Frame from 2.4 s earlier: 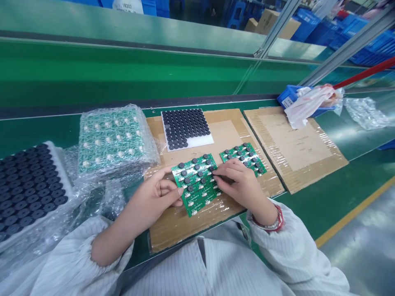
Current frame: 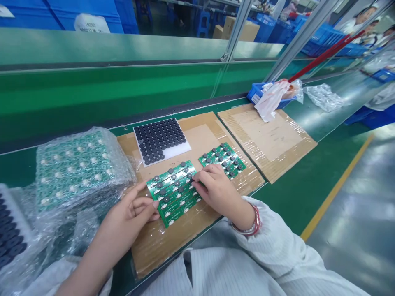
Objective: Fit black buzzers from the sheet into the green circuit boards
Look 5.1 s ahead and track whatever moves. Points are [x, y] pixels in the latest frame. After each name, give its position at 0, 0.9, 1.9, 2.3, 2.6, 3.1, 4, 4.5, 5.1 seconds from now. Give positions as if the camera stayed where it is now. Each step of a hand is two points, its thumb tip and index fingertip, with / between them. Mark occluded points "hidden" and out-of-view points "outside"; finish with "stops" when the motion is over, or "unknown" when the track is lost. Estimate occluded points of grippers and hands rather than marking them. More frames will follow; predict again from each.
left hand: [158, 198]/[145, 181] [158, 198]/[144, 181] [150, 199]/[142, 179] [150, 199]/[143, 178] [150, 197]/[144, 177] [152, 200]/[149, 178] [163, 214]/[152, 179] [166, 215]/[153, 182] [165, 214]/[152, 182]
right hand: [195, 179]/[195, 185] [196, 181]/[195, 184] [194, 191]/[188, 184] [194, 189]/[188, 184] [194, 186]/[190, 182] [191, 186]/[190, 185] [194, 186]/[192, 187] stops

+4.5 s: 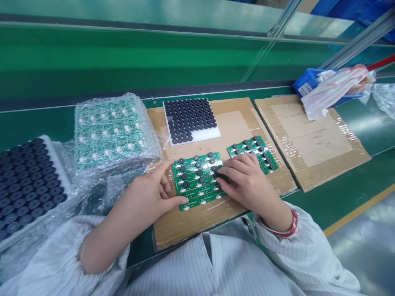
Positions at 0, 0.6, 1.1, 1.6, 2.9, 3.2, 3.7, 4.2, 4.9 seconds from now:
green circuit board: [199, 181] [200, 181] [199, 181] [199, 180] [205, 187] [204, 176] [199, 160] [191, 157] [189, 161]
round black buzzer: [217, 174] [218, 175] [217, 174] [215, 173] [225, 165] [228, 156] [226, 141] [222, 141] [215, 142]
left hand: [188, 197]/[176, 162] [187, 196]/[175, 161] [187, 196]/[174, 162] [187, 197]/[174, 162] [181, 199]/[174, 182] [182, 186]/[172, 163] [175, 183]/[169, 149] [161, 192]/[157, 148] [157, 186]/[153, 154]
right hand: [219, 175]/[218, 174] [221, 177]/[217, 172] [219, 179]/[218, 174] [215, 175]/[219, 181] [227, 163]/[228, 170] [231, 154]/[228, 156] [230, 140]/[226, 144] [232, 142]/[228, 138] [223, 144]/[218, 140]

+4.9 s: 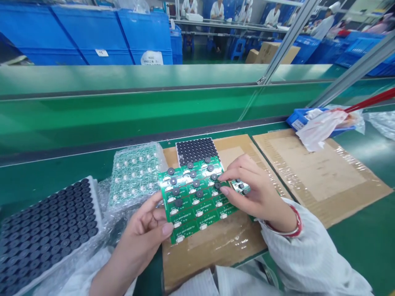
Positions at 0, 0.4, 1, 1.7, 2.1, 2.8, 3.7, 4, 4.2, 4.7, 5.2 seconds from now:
green circuit board: [197, 198] [196, 198] [198, 199] [198, 205] [192, 206] [191, 206] [194, 200] [197, 198] [196, 193] [196, 193] [205, 206]
round black buzzer: [218, 184] [217, 185] [224, 180] [228, 185] [222, 184] [218, 184] [218, 183] [216, 184] [215, 180] [212, 184] [217, 195]
left hand: [172, 222]/[169, 191] [176, 228]/[173, 192] [177, 227]/[172, 193] [176, 241]/[176, 197] [179, 251]/[181, 204] [186, 253]/[189, 219] [185, 240]/[188, 208] [182, 232]/[184, 198] [176, 220]/[177, 191] [174, 213]/[168, 186] [194, 222]/[189, 199]
right hand: [224, 185]/[220, 183] [219, 188]/[218, 186] [226, 184]/[226, 182] [228, 186]/[229, 185] [224, 187]/[223, 184] [219, 188]/[219, 185] [216, 187]/[223, 176] [216, 186]/[225, 174] [224, 173]/[224, 167] [219, 160]/[217, 163] [221, 162]/[218, 161]

